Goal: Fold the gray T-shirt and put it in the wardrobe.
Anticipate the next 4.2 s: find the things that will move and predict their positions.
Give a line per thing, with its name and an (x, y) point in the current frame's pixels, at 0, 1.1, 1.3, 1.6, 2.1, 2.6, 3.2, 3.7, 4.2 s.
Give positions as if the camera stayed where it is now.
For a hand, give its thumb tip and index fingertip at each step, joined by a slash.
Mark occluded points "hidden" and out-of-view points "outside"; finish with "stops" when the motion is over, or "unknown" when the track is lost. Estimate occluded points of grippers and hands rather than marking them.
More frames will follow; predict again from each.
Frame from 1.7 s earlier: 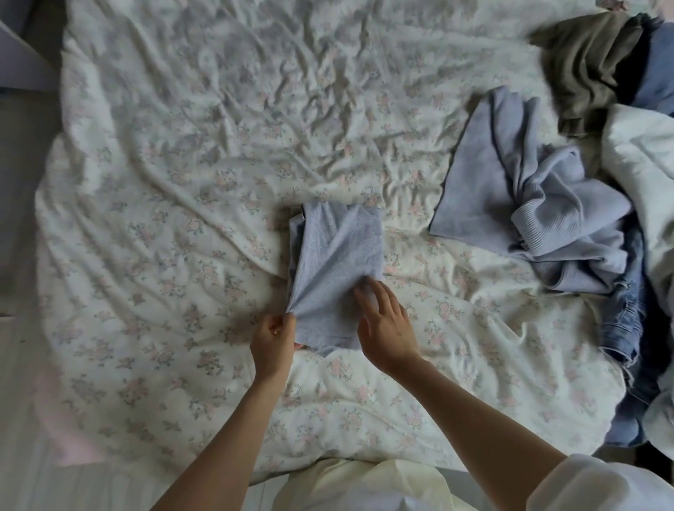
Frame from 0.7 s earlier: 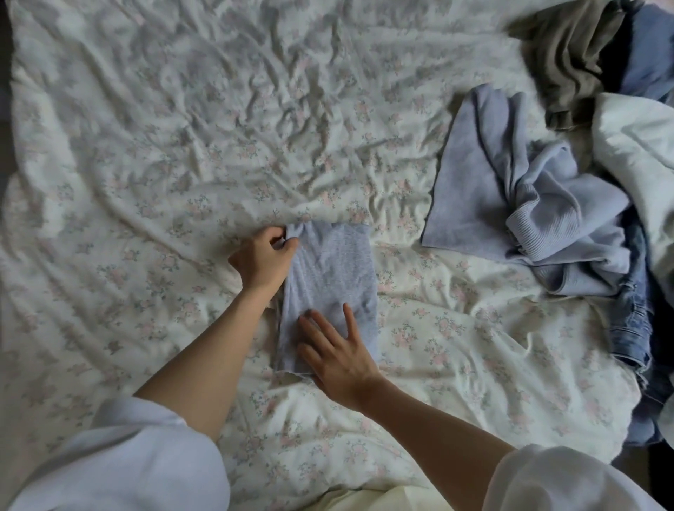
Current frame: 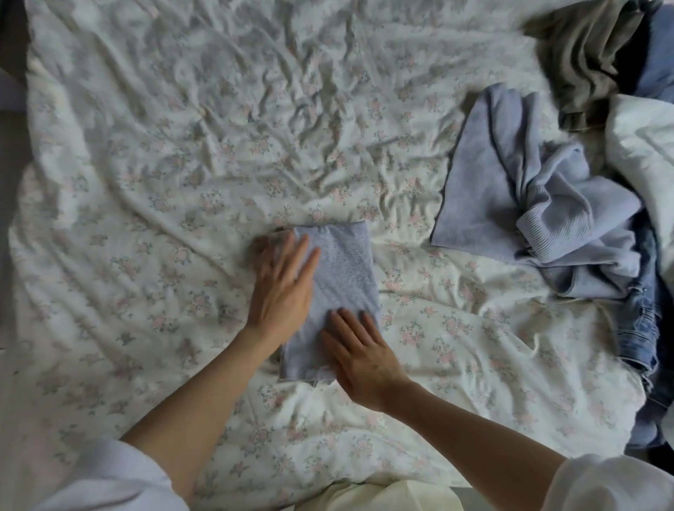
gray T-shirt: (331, 297) (325, 300) (327, 301) (326, 298) (329, 283) (348, 277) hidden hidden hidden
left hand: (307, 282)/(314, 249) (308, 293)/(285, 289) (313, 293)/(284, 283) (299, 293)/(266, 273) (305, 296)/(305, 244) (246, 262)/(234, 222) unknown
right hand: (335, 367)/(325, 335) (356, 300)/(369, 272) (357, 290)/(374, 273) (371, 293)/(389, 247) (386, 288)/(377, 255) (445, 219)/(445, 192) unknown

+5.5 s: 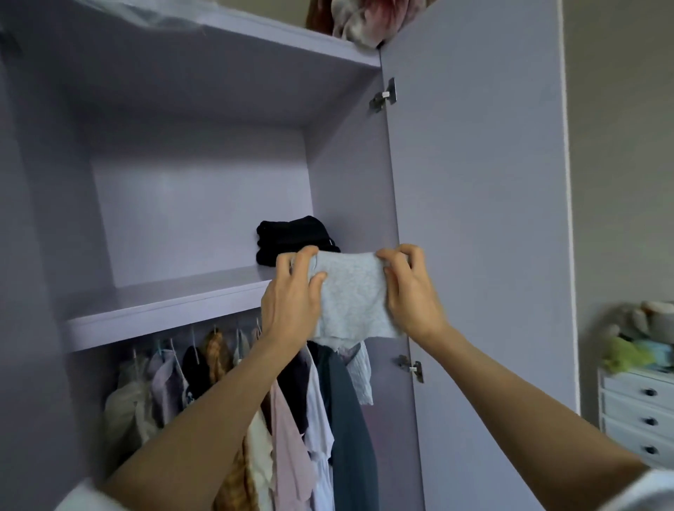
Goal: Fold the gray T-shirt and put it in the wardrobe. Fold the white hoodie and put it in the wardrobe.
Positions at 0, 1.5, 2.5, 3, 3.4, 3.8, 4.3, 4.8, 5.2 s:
gray T-shirt: (353, 295) (324, 253) hidden hidden hidden hidden hidden hidden hidden
left hand: (319, 270)/(312, 247) (324, 255)/(315, 247) outside unknown
right hand: (387, 270)/(379, 253) (337, 261)/(331, 249) outside unknown

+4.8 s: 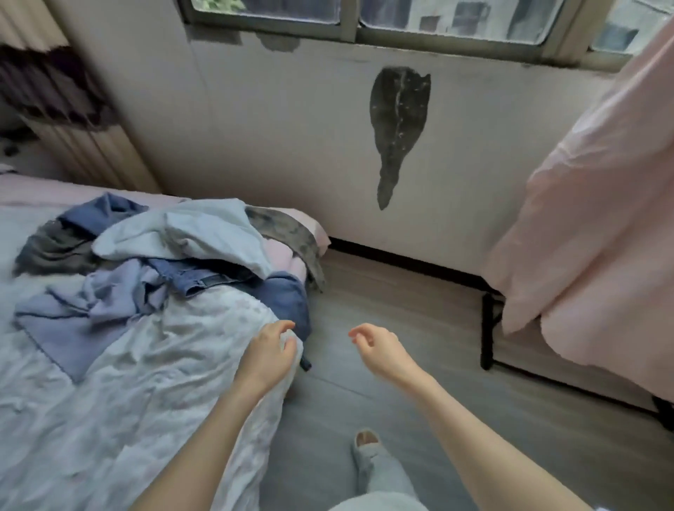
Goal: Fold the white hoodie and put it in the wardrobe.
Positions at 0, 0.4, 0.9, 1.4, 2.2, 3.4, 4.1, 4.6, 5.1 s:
white hoodie with dog print: (192, 232) (192, 232) (192, 232) (188, 222) (143, 126) outside (101, 490) (17, 435) (101, 483)
left hand: (290, 336)/(293, 323) (227, 291)/(224, 285) (180, 246)/(177, 243) (178, 243)/(165, 240) (52, 60)/(40, 40) outside (43, 460)/(47, 436) outside (33, 501)/outside
right hand: (360, 335)/(348, 333) (294, 262)/(286, 262) (223, 253)/(231, 230) (222, 227)/(222, 224) (93, 13)/outside outside (117, 431)/(101, 435) (20, 300)/(18, 300) (131, 427)/(144, 414)

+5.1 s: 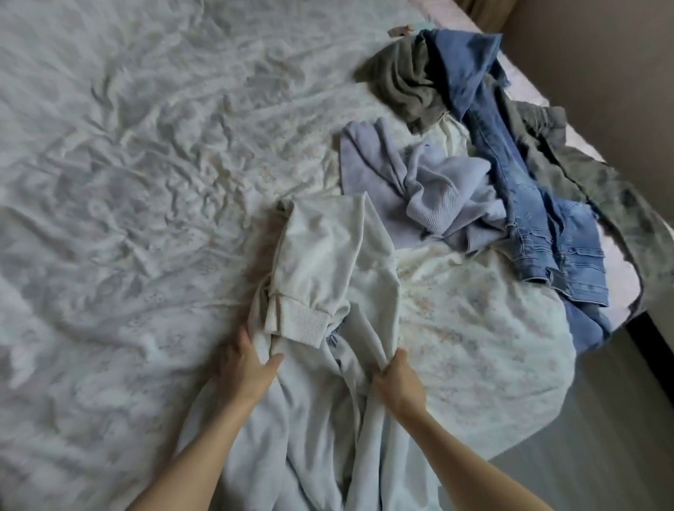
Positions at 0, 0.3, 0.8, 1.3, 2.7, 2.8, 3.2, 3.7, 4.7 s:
white hoodie with dog print: (319, 379) (322, 379) (240, 214) hidden hidden hidden hidden hidden (278, 352)
left hand: (278, 351)/(241, 334) (202, 301)/(202, 297) outside unknown
right hand: (377, 369)/(389, 361) (436, 301)/(435, 299) outside unknown

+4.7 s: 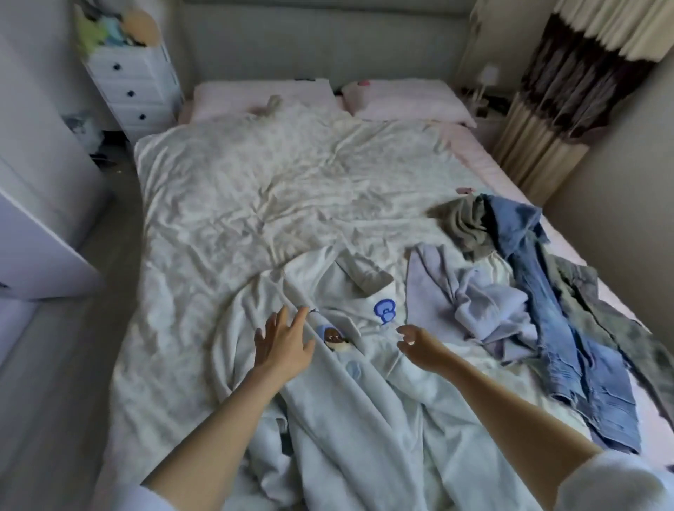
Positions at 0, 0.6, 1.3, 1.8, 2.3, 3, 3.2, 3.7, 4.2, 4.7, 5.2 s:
white hoodie with dog print: (348, 385) (348, 388) (356, 409) (315, 448) (318, 431) (344, 446) (349, 452) (337, 424) (331, 447) (321, 440) (321, 440)
left hand: (311, 335)/(302, 302) (337, 443)/(304, 418) (348, 498)/(350, 495) outside outside outside outside outside outside outside (452, 423)/(441, 383)
right hand: (400, 346)/(399, 334) (388, 466)/(399, 443) (396, 500)/(381, 494) outside outside outside outside outside outside outside (549, 459)/(553, 435)

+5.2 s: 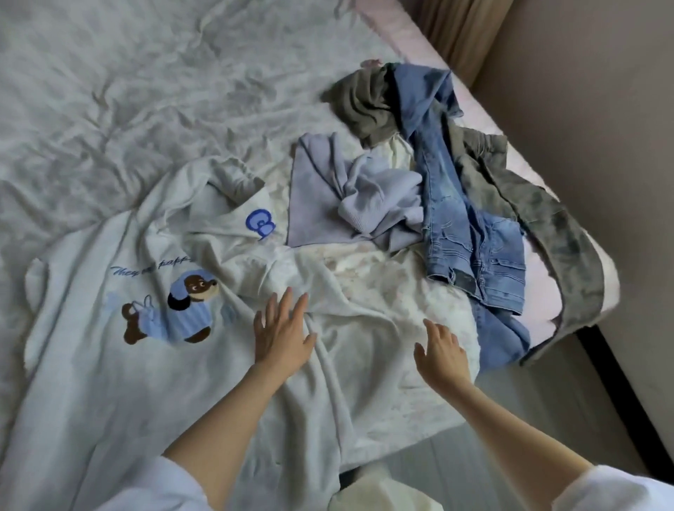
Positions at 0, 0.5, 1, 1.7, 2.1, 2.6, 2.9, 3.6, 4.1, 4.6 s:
white hoodie with dog print: (184, 363) (195, 338) (235, 277) (307, 237) (315, 246) (305, 248) (245, 280) (231, 297) (241, 273) (222, 260)
left hand: (313, 328)/(303, 289) (339, 287)/(351, 284) (381, 210)/(377, 215) (433, 207)/(432, 186) (435, 205)/(429, 204) (435, 201)/(433, 180) (334, 206)/(326, 189) (166, 202)/(157, 192) (189, 172)/(187, 172) (142, 140)/(130, 132)
right hand: (417, 341)/(427, 317) (378, 350)/(385, 355) (500, 229)/(499, 235) (505, 243)/(509, 234) (486, 242)/(482, 248) (504, 248)/(511, 236) (422, 218)/(431, 205) (260, 189)/(271, 183) (264, 164)/(264, 170) (199, 91)/(201, 82)

